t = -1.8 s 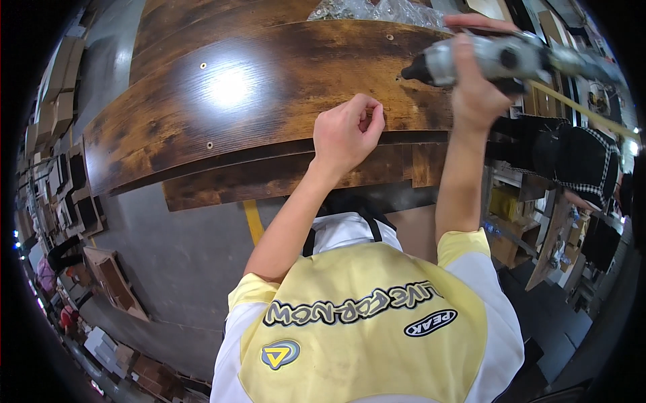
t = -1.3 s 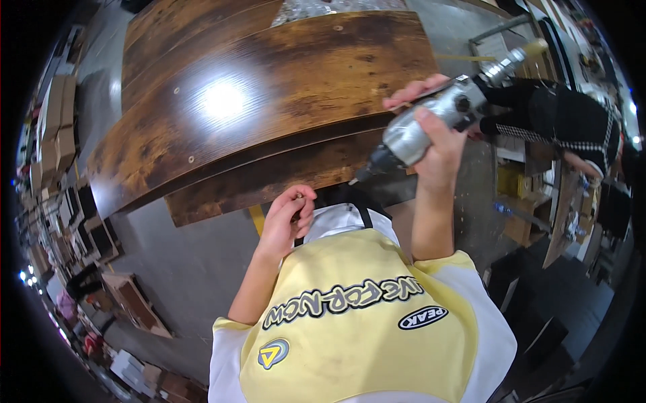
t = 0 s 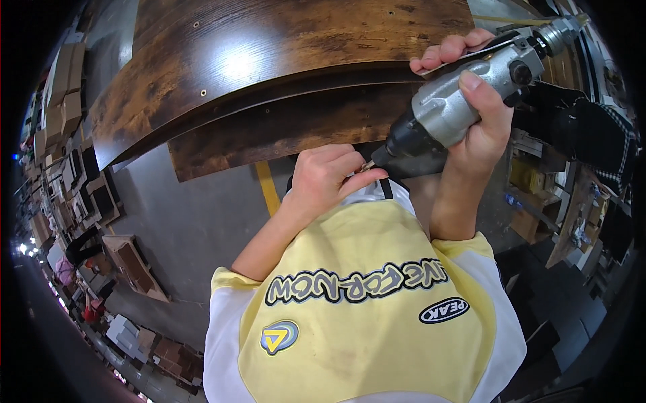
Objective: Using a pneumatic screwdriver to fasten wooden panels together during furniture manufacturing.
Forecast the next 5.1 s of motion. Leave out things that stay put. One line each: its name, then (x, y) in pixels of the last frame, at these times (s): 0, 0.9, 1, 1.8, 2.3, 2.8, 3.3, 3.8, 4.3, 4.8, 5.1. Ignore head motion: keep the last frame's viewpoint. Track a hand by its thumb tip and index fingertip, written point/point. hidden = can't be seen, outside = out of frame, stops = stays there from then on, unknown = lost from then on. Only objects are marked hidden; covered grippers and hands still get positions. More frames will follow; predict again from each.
silver pneumatic screwdriver: (466, 99) (491, 30) (493, 10) outside outside outside (503, 47) (510, 148) (480, 165) (444, 154) (460, 162)
rustic brown wooden panel: (283, 40) (283, 40) (283, 40) (283, 40) (283, 40) (283, 40) (283, 40) (267, 106) (296, 158) (301, 125) (316, 120)
small brass threaded insert: (365, 166) (384, 86) (384, 73) outside outside outside outside hidden hidden hidden hidden
left hand: (381, 178)/(354, 172) (386, 91)/(381, 87) (395, 58)/(383, 55) (362, 14)/(360, 6) (361, 13)/(360, 6) (360, 12)/(360, 6) (330, 48)/(328, 42) (219, 155)/(221, 142) (274, 183)/(278, 184) (278, 169)/(286, 175) (308, 168)/(313, 165)
right hand: (480, 85)/(471, 37) (473, 17)/outside outside outside outside outside (522, 35)/(512, 11) (510, 139)/(508, 120) (472, 163)/(474, 149) (444, 142)/(444, 134) (465, 152)/(462, 138)

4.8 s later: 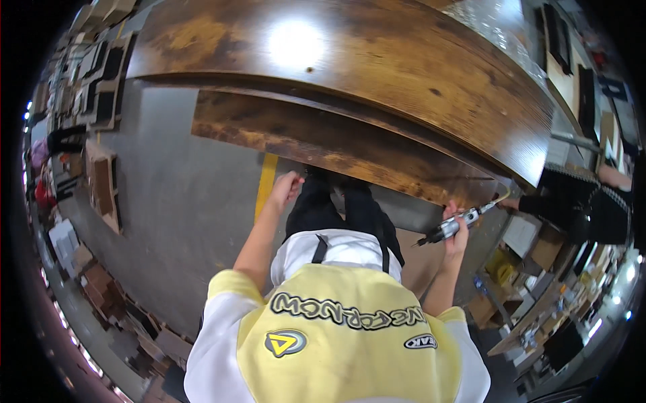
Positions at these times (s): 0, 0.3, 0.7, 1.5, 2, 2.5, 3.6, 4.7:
silver pneumatic screwdriver: (451, 227) (467, 243) (440, 199) (508, 270) (524, 246) (535, 247) (556, 260) (570, 124)
rustic brown wooden panel: (338, 141) (383, 153) (373, 155) (351, 145) stops
small brass threaded insert: hidden hidden hidden hidden (393, 183) hidden (456, 201) (529, 124)
left hand: (296, 172)/(301, 181) (336, 191)/(343, 190) (339, 187)/(338, 193) (376, 191)/(378, 199) (391, 184)/(420, 187) (412, 185)/(436, 187) (456, 212)/(463, 201) (481, 120)/(479, 112)
right hand: (456, 217)/(459, 209) (475, 236)/(477, 223) (444, 188)/(446, 180) (517, 276)/(526, 257) (550, 262)/(574, 225) (558, 270)/(584, 237) (576, 279)/(592, 252) (569, 101)/(589, 106)

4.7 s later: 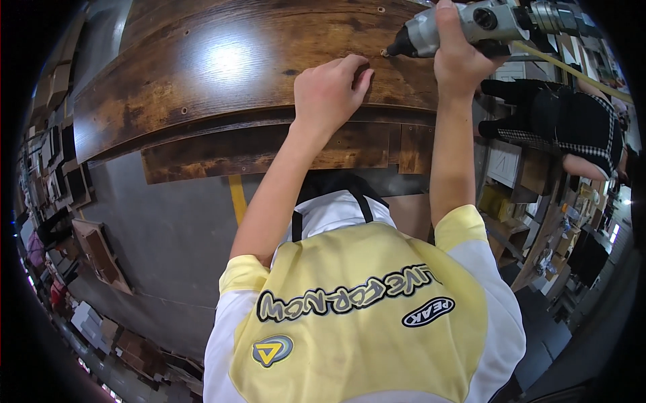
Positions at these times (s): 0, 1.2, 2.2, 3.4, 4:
silver pneumatic screwdriver: (459, 26) (447, 21) (473, 145) (460, 143) outside
small brass threaded insert: hidden hidden (355, 174) (365, 172) (381, 25)
left hand: (368, 72)/(363, 64) (361, 64)/(358, 63) (353, 168)/(348, 192) (368, 183)/(361, 175) (385, 34)/(375, 29)
right hand: (443, 1)/outside (432, 1)/outside (499, 136)/(501, 100) (456, 132)/(470, 92) outside

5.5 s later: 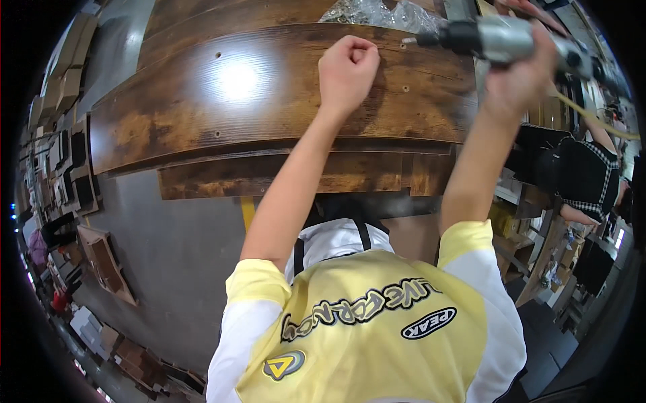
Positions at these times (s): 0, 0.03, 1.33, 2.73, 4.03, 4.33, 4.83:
silver pneumatic screwdriver: (510, 40) (518, 55) (247, 226) (287, 222) (215, 116) (215, 116) (210, 120)
small brass threaded insert: hidden hidden (259, 235) (257, 223) (248, 124) (224, 132) (224, 132)
left hand: (368, 51)/(368, 52) (363, 51)/(365, 51) (235, 251)/(244, 250) (227, 240)/(242, 242) (244, 131)/(237, 123) (234, 137)/(228, 125) (232, 134)/(228, 126)
right hand: (522, 27)/(523, 16) (547, 47)/(541, 32) (246, 222)/(256, 176) (302, 216)/(314, 181) (201, 99)/(213, 67) (203, 98)/(211, 68) (199, 104)/(202, 88)

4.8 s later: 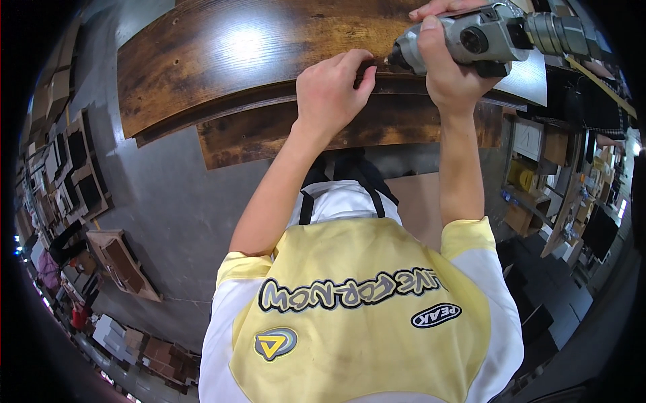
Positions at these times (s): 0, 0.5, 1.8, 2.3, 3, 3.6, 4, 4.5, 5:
silver pneumatic screwdriver: (454, 42) (459, 40) (489, 118) (489, 117) (500, 45) outside outside outside (452, 49)
small brass threaded insert: hidden hidden (370, 139) (372, 128) (374, 57) outside outside outside outside
left hand: (372, 68)/(369, 58) (367, 65)/(362, 56) (364, 123)/(381, 137) (369, 126)/(380, 125) (385, 69)/(380, 61) (359, 22)/(349, 14) (352, 18)/(347, 17) (342, 8)/(339, 6) (283, 82)/(305, 93)
right hand: (426, 20)/(467, 11) (429, 18)/outside (506, 106)/(515, 74) (505, 103)/(519, 75) (504, 17)/(523, 5) outside outside outside (485, 27)/(471, 12)

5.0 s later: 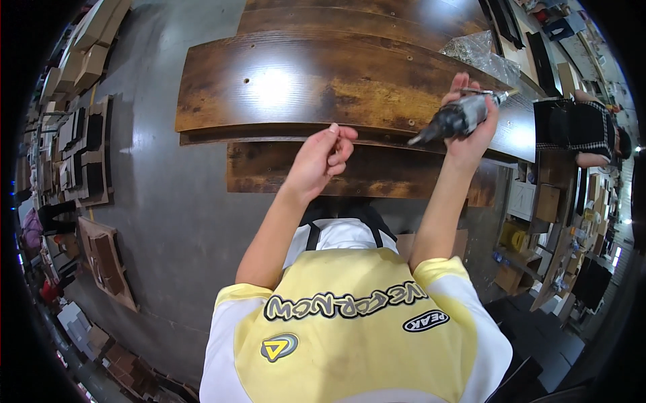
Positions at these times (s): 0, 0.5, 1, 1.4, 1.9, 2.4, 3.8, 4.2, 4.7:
silver pneumatic screwdriver: (462, 116) (455, 148) (471, 154) (477, 158) (473, 155) (475, 158) (337, 44) (309, 44) (310, 40)
small brass threaded insert: hidden hidden hidden hidden (385, 199) (390, 189) (280, 87) (268, 85) (271, 87)
left hand: (336, 125)/(352, 138) (354, 209)/(370, 198) (390, 210)/(390, 201) (394, 204)/(394, 195) (380, 197)/(391, 190) (387, 194)/(395, 186) (300, 105)/(298, 97) (296, 102)/(294, 98) (294, 101)/(292, 100)
right hand: (488, 99)/(479, 86) (475, 130)/(471, 108) (489, 140)/(486, 114) (494, 144)/(490, 120) (492, 142)/(489, 119) (489, 145)/(493, 121) (314, 30)/(343, 4) (290, 36)/(310, 8) (290, 33)/(307, 13)

